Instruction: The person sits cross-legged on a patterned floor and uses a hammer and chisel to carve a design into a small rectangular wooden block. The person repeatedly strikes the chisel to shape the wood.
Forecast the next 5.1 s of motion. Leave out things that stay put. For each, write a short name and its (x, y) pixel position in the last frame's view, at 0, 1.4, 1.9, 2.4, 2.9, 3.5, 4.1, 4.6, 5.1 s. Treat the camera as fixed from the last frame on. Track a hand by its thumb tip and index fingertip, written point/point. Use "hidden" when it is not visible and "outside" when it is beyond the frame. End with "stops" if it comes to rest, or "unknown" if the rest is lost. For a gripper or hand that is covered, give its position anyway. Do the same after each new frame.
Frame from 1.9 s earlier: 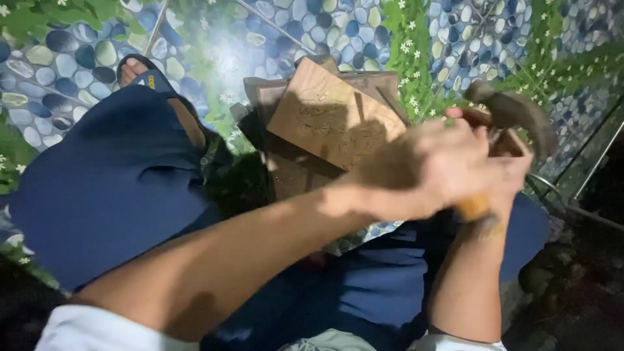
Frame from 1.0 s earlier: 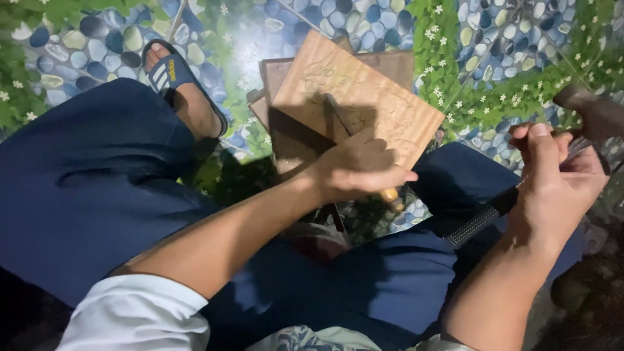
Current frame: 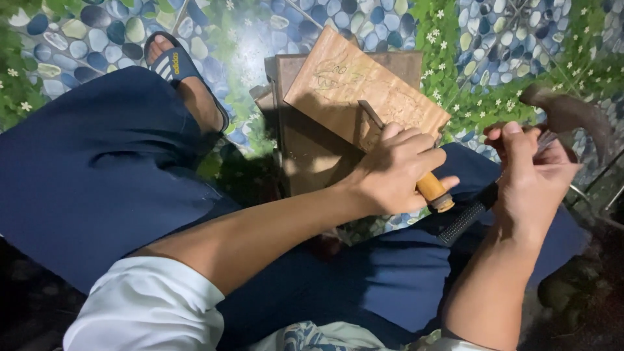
wood-handled chisel: (405, 156) (404, 154) (409, 165) (409, 202) (407, 220) (402, 162) (402, 284) (382, 321) (394, 241)
claw hammer with black grip: (511, 177) (494, 169) (471, 158) (460, 167) (433, 157) (443, 134) (424, 144) (407, 160) (560, 261)
light wooden block with drawn design: (365, 99) (365, 99) (365, 99) (365, 99) (365, 99) (361, 95) (341, 133) (345, 167) (353, 163)
left hand: (454, 178)/(431, 169) (447, 158)/(433, 167) (434, 180)/(432, 181) (441, 202)/(435, 200) (432, 234)/(422, 244) (421, 137)/(413, 115) (444, 275)/(428, 278) (432, 309)/(401, 326) (463, 250)/(427, 259)
right hand: (513, 125)/(513, 154) (481, 124)/(498, 159) (450, 130)/(453, 111) (438, 132)/(455, 160) (388, 131)/(396, 130) (405, 128)/(407, 123) (382, 146)/(388, 143) (381, 176)/(383, 176) outside/(538, 234)

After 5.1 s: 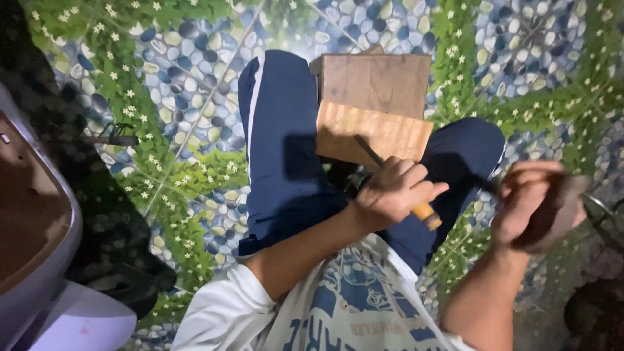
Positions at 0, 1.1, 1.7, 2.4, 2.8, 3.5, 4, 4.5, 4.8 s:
wood-handled chisel: (398, 182) (388, 150) (384, 146) (384, 142) (384, 141) (381, 160) (402, 209) (417, 213) (416, 205)
claw hammer with black grip: (522, 200) (438, 203) (428, 197) (455, 204) (462, 211) (441, 231) (437, 247) (444, 260) (442, 260)
left hand: (447, 188)/(421, 195) (432, 157)/(418, 152) (424, 151)/(416, 150) (436, 144)/(411, 151) (434, 138)/(412, 148) (438, 167)/(402, 174) (441, 221)/(416, 222) (463, 227)/(426, 229) (458, 221)/(422, 223)
right hand: (560, 191)/(509, 185) (414, 170)/(418, 178) (410, 166)/(416, 159) (435, 172)/(448, 162) (451, 181)/(456, 174) (435, 199)/(435, 198) (433, 220)/(429, 232) (449, 231)/(441, 231) (447, 231)/(439, 238)

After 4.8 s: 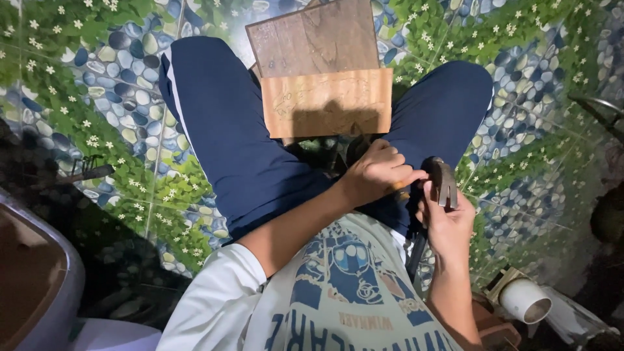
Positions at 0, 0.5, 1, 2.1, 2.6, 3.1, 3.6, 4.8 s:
wood-handled chisel: (382, 166) (386, 157) (382, 154) (378, 156) (377, 149) (385, 148) (394, 137) (402, 131)
claw hammer with black grip: (429, 214) (437, 212) (441, 209) (434, 205) (431, 201) (433, 205) (448, 228) (439, 211)
left hand: (429, 171)/(392, 183) (430, 154)/(404, 170) (421, 151)/(400, 157) (396, 149)/(404, 161) (413, 152)/(412, 147) (428, 141)/(418, 146) (433, 137)/(438, 134) (434, 125)/(427, 130)
right hand: (428, 183)/(421, 192) (435, 181)/(433, 191) (441, 181)/(438, 177) (421, 174)/(425, 182) (413, 172)/(422, 175) (436, 179)/(434, 181) (486, 197)/(464, 182) (458, 177)/(453, 183)

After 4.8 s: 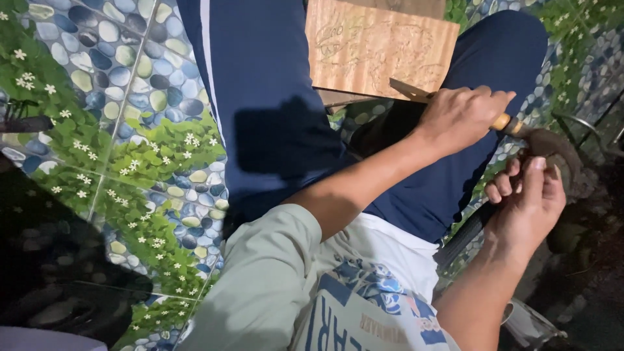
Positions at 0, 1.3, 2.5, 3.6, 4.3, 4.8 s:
wood-handled chisel: (458, 106) (458, 97) (451, 100) (449, 95) stops
claw hammer with black grip: (505, 200) (503, 189) (500, 177) (499, 172) (497, 170) (494, 170)
left hand: (503, 100)/(491, 107) (500, 88)/(505, 89) (492, 81)/(483, 90) (476, 76)/(481, 89) (481, 72)/(480, 88) (471, 75)/(475, 97)
right hand: (539, 159)/(526, 168) (547, 143)/(523, 137) (538, 138)/(516, 132) (535, 133)/(515, 129) stops

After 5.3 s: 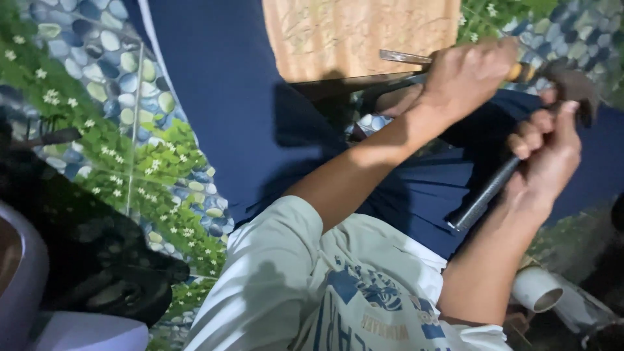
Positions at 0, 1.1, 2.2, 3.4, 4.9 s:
left hand: (488, 41)/(493, 66) (489, 39)/(498, 58) (504, 38)/(504, 52) (517, 38)/(498, 64) (513, 40)/(510, 52)

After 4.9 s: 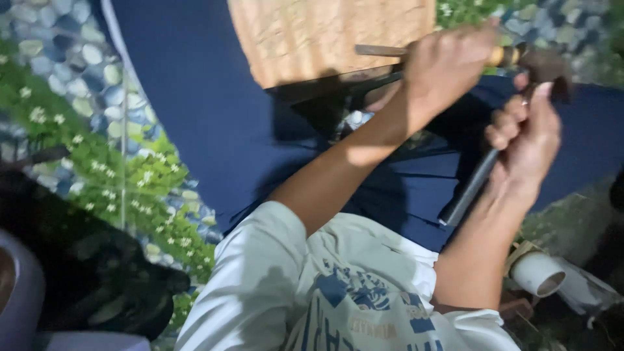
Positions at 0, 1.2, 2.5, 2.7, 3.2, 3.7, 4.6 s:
claw hammer with black grip: (503, 138) (520, 138) (517, 135) (519, 132) (520, 133) (520, 129) (511, 130)
left hand: (490, 25)/(488, 37) (468, 32)/(486, 20) (467, 24)/(486, 21) (470, 31)/(482, 28) (470, 32)/(483, 33) (468, 27)/(481, 36) (475, 30)/(485, 29)
right hand: (558, 89)/(531, 85) (564, 88)/(538, 77) (565, 82)/(540, 78) (566, 83)/(539, 76) (565, 84)/(538, 78) (566, 81)/(540, 73) (560, 78)/(529, 74)

